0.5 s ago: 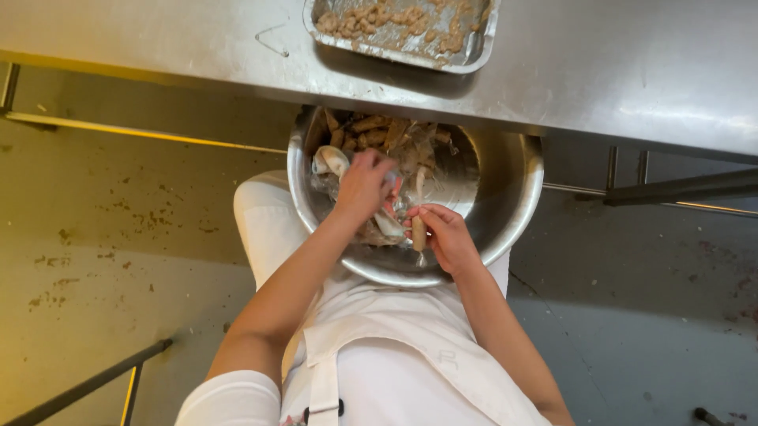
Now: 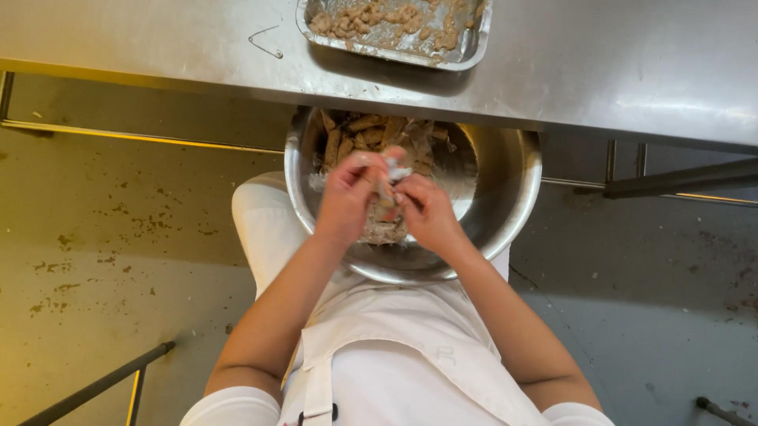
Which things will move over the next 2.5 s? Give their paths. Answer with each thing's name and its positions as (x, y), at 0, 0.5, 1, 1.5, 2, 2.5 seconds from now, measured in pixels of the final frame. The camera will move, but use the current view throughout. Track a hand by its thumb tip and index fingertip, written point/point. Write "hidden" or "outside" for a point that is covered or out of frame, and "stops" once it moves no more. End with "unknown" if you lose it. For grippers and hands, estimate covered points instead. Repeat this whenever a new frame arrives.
white plastic bag with orange print: (386, 180) (333, 155) stops
small translucent casing with brown filling: (419, 218) (418, 213) (418, 208) (414, 190) (414, 219) hidden
left hand: (384, 158)/(389, 164) (373, 182)/(384, 160) (393, 211)/(391, 209) (428, 174)/(427, 205) (365, 143)/(376, 131) (408, 198)/(408, 194)
right hand: (396, 193)/(391, 197) (414, 199)/(418, 196) (416, 210)/(421, 202) (425, 199)/(416, 178) (419, 207)/(408, 218) (437, 211)/(432, 217)

